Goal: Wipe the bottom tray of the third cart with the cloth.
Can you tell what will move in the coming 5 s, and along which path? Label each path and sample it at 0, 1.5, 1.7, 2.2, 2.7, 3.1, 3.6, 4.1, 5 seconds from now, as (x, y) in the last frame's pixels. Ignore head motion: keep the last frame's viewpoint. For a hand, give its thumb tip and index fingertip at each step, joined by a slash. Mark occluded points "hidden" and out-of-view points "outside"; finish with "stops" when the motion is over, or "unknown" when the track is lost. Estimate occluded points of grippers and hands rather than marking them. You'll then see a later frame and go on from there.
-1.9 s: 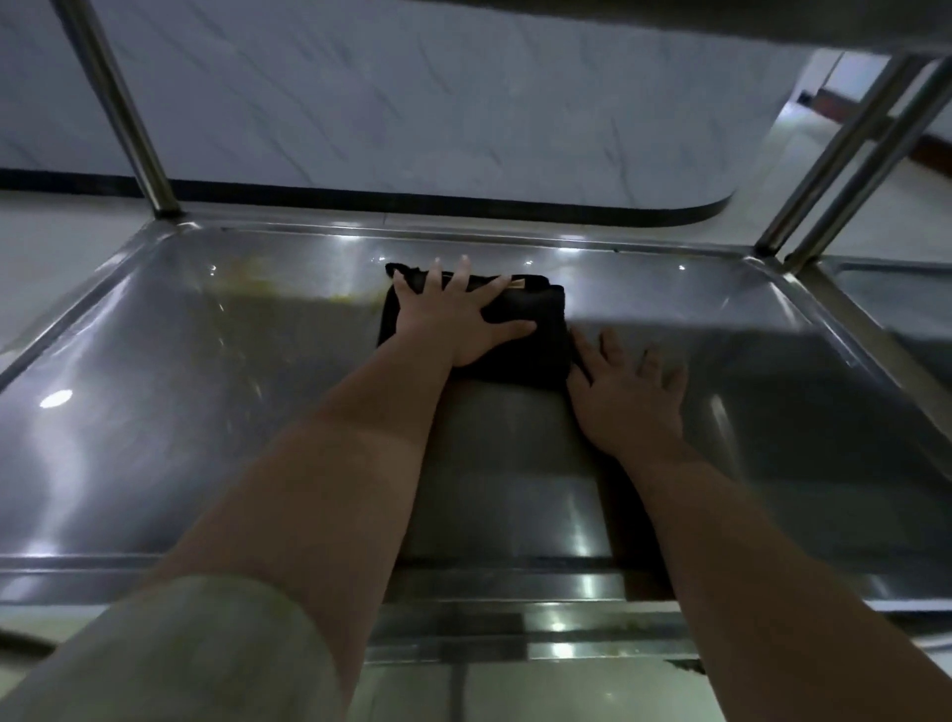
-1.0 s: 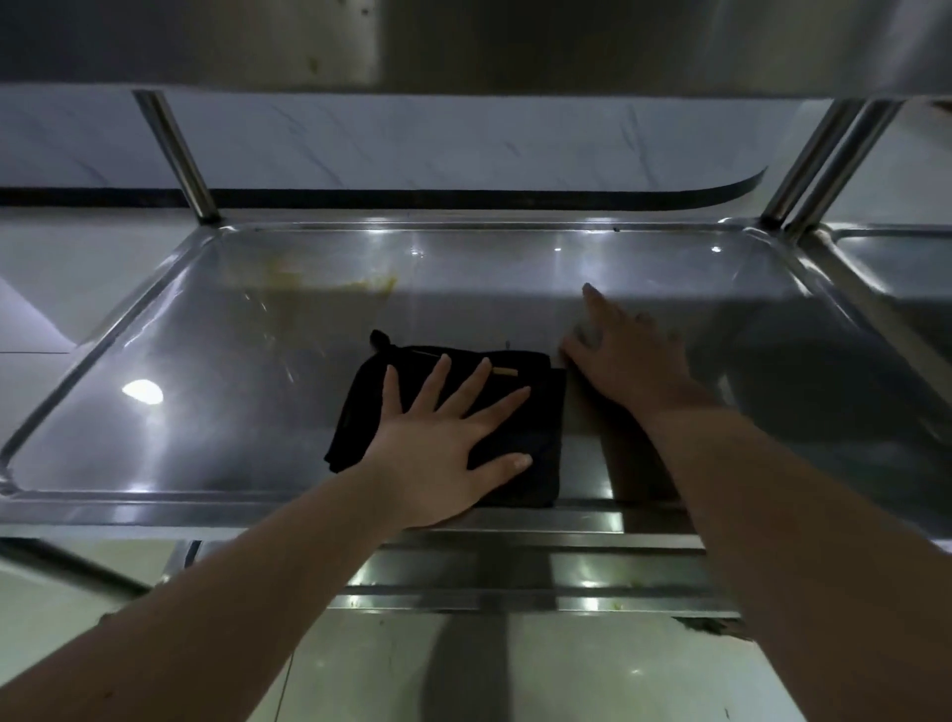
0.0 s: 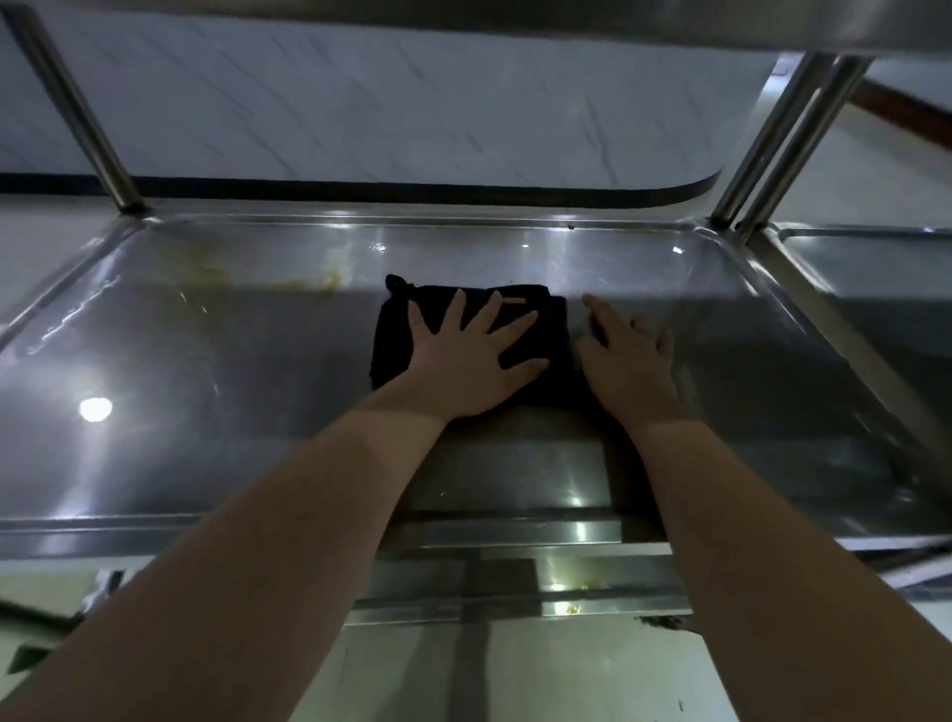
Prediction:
black folded cloth: (470, 345) (511, 316) (457, 358) (287, 392) (192, 435) (264, 301) (53, 472) (74, 421) outside
left hand: (543, 359)/(533, 307) (605, 337)/(586, 288) (548, 394)/(538, 333) (390, 424)/(388, 351) (302, 462)/(303, 377) (352, 314)/(340, 267) (163, 508)/(189, 414) (181, 441)/(191, 361) (29, 550)/(76, 444)
right hand: (583, 334)/(587, 292) (624, 342)/(633, 310) (606, 352)/(624, 315) (420, 346)/(422, 319) (368, 350)/(390, 311) (367, 353)/(382, 312) (360, 349)/(383, 311) (262, 352)/(286, 312) (242, 353)/(273, 318)

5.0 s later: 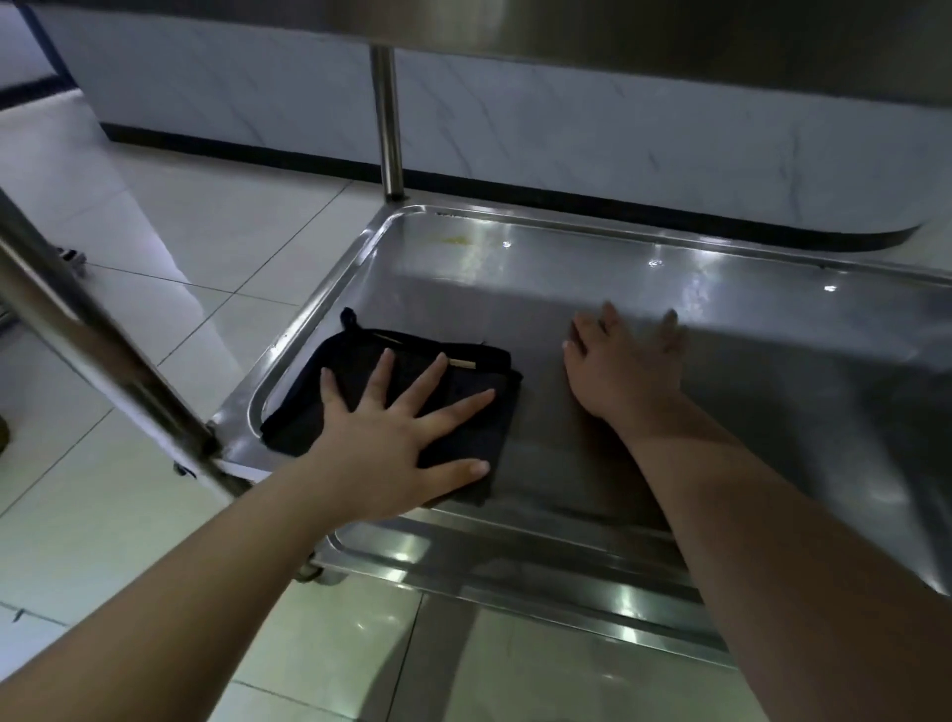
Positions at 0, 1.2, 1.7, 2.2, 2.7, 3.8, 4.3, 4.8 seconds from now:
black folded cloth: (397, 411) (348, 391) (402, 303) (382, 405) (480, 434) (706, 472) (768, 484) (770, 480)
left hand: (480, 464)/(487, 386) (430, 435)/(437, 361) (485, 325)/(474, 275) (472, 455)/(469, 375) (597, 483)/(563, 393) (865, 551)/(788, 438) (770, 548)/(748, 475) (744, 500)/(780, 450)
right hand: (564, 334)/(577, 307) (515, 331)/(531, 297) (511, 339)/(528, 302) (519, 339)/(529, 306) (660, 407)/(670, 361) (815, 438)/(806, 395) (846, 589)/(830, 540) (896, 490)/(863, 462)

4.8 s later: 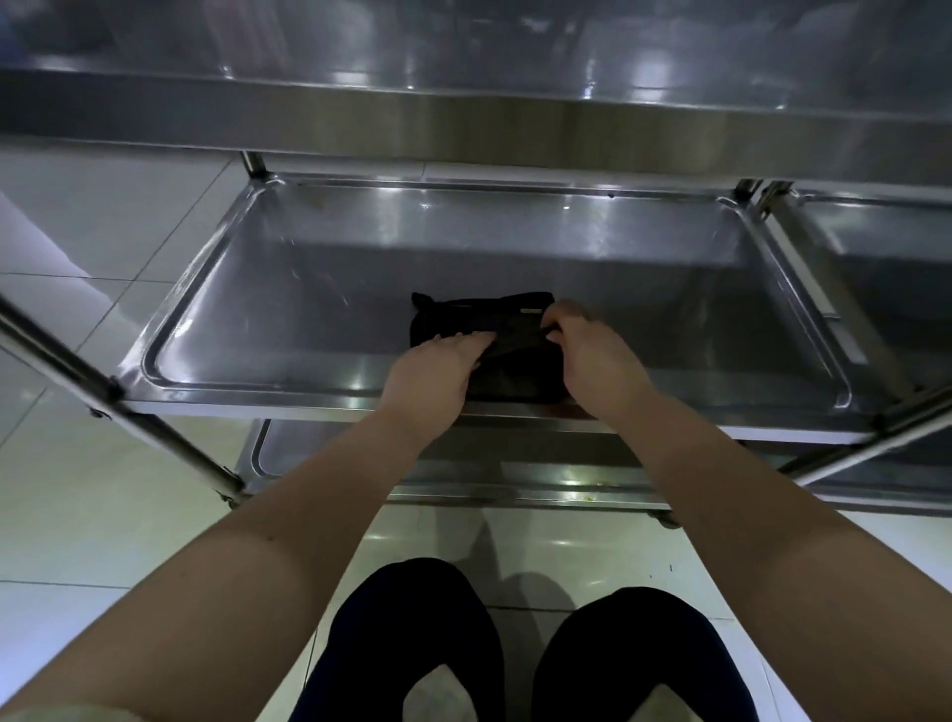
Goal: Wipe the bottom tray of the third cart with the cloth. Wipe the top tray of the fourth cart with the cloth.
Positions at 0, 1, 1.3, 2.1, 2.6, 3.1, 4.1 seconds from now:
black folded cloth: (491, 345) (673, 543) (639, 534) (631, 466) (627, 458) (618, 391) (622, 413)
left hand: (470, 359)/(493, 325) (616, 540)/(663, 511) (623, 500)/(633, 491) (567, 436)/(562, 407) stops
right hand: (565, 338)/(547, 325) (716, 543)/(705, 531) (673, 516)/(670, 502) (619, 470)/(626, 447) (600, 462)/(612, 429) (591, 394)/(603, 370) (593, 416)/(603, 388)

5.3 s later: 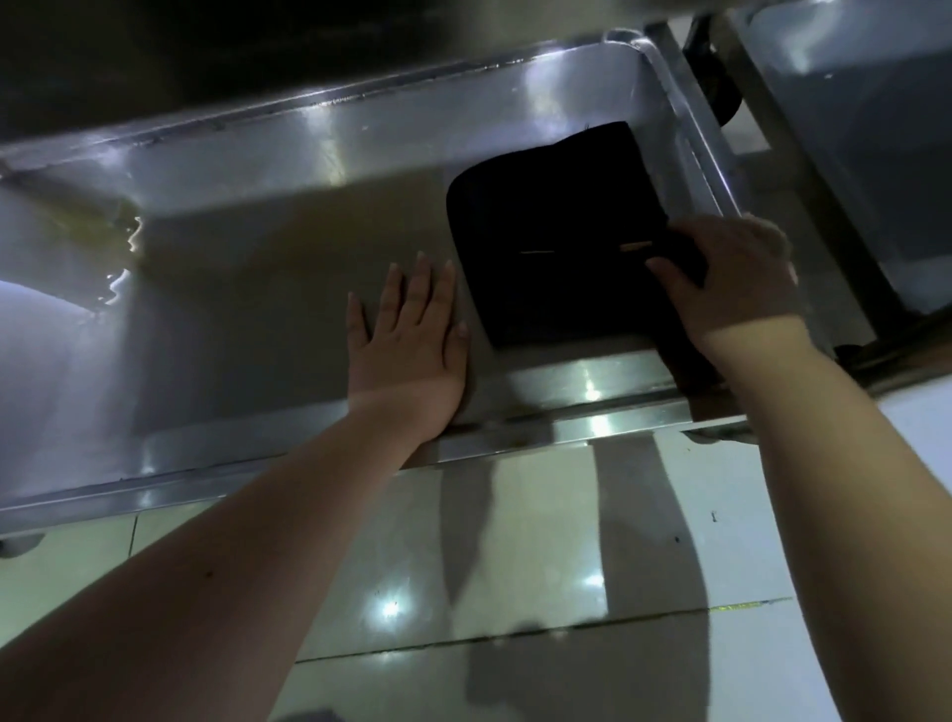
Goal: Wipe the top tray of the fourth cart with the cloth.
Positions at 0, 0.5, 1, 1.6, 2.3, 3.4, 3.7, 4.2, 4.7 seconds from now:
black folded cloth: (562, 241) (567, 252) (581, 310) (577, 266) (568, 277) (635, 355) (615, 210) (601, 264) (575, 324)
left hand: (452, 320)/(443, 259) (488, 322)/(482, 226) (501, 375)/(511, 359) (482, 196)/(460, 125) (430, 307)/(429, 252) (427, 318)/(429, 261) (429, 313)/(431, 257) (430, 302)/(432, 246) (305, 326)/(298, 270)
right hand: (650, 254)/(669, 226) (683, 332)/(658, 301) (724, 431)/(696, 410) (694, 211)/(705, 153) (504, 279)/(534, 216) (574, 383)/(578, 302) (556, 225)/(567, 168) (540, 287)/(551, 221) (522, 352)/(528, 278)

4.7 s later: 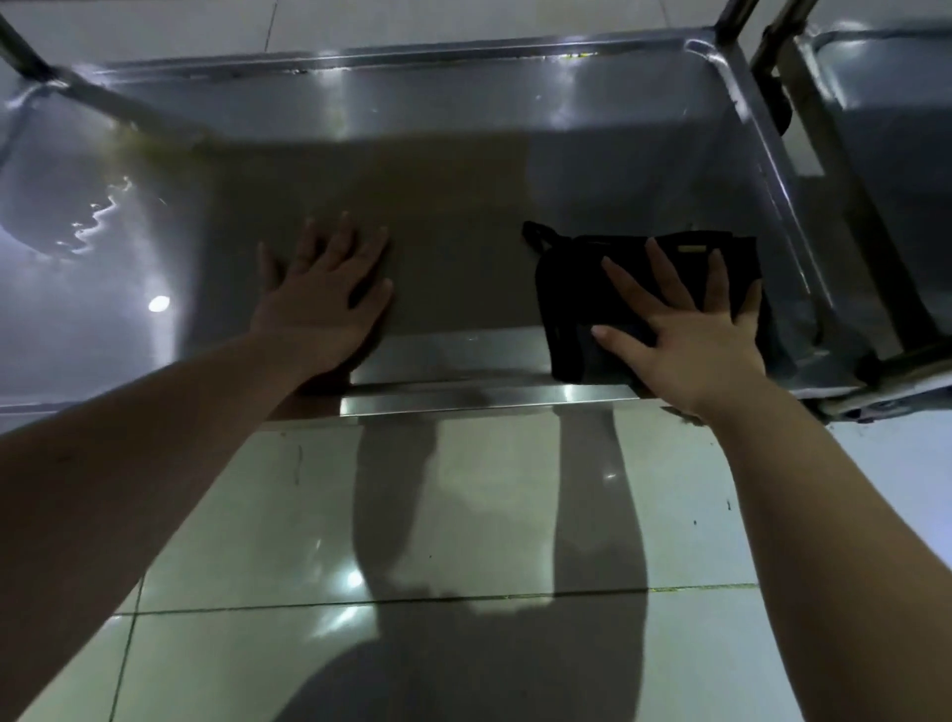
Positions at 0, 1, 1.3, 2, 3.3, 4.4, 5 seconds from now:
black folded cloth: (652, 308) (491, 255) (488, 278) (467, 309) (274, 352) (242, 336) (319, 198)
left hand: (387, 281)/(383, 226) (373, 284)/(371, 227) (368, 294)/(367, 237) (353, 298)/(356, 241) (335, 373)/(320, 293) (299, 365)/(298, 286) (373, 217)/(361, 160)
right hand: (597, 329)/(609, 261) (425, 275)/(444, 214) (426, 290)/(443, 228) (396, 329)/(419, 263) (445, 295)/(469, 238) (415, 282)/(424, 234) (417, 279)/(427, 232)

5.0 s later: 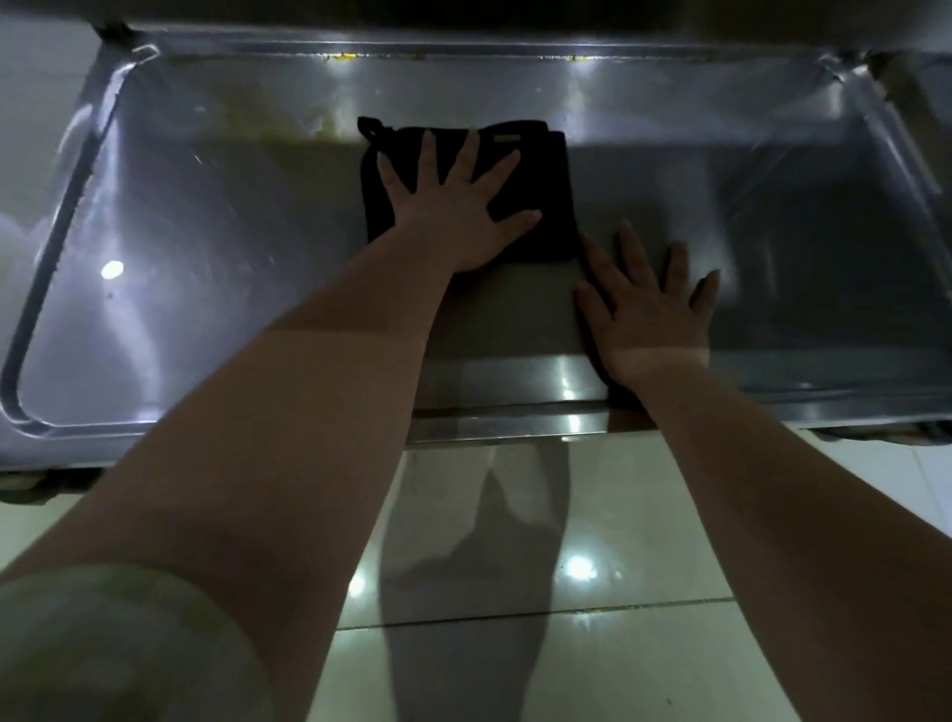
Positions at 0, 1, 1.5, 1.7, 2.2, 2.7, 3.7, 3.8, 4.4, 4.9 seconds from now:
black folded cloth: (469, 193) (288, 312) (297, 192) (269, 300) (316, 195) (196, 340) (184, 236) (138, 306) (186, 181) (133, 370)
left hand: (536, 217)/(512, 156) (355, 333)/(331, 250) (365, 209)/(341, 150) (335, 326)/(323, 246) (380, 206)/(357, 146) (266, 378)/(252, 283) (251, 253)/(230, 182) (213, 329)/(200, 246) (258, 189)/(231, 133) (202, 401)/(206, 312)
right hand: (583, 284)/(589, 235) (441, 315)/(450, 252) (412, 319)/(421, 246) (415, 320)/(423, 245) (412, 325)/(427, 249) (413, 321)/(430, 245) (331, 279)/(344, 217) (324, 282)/(342, 218) (307, 297)/(327, 222) (313, 301)/(327, 223)

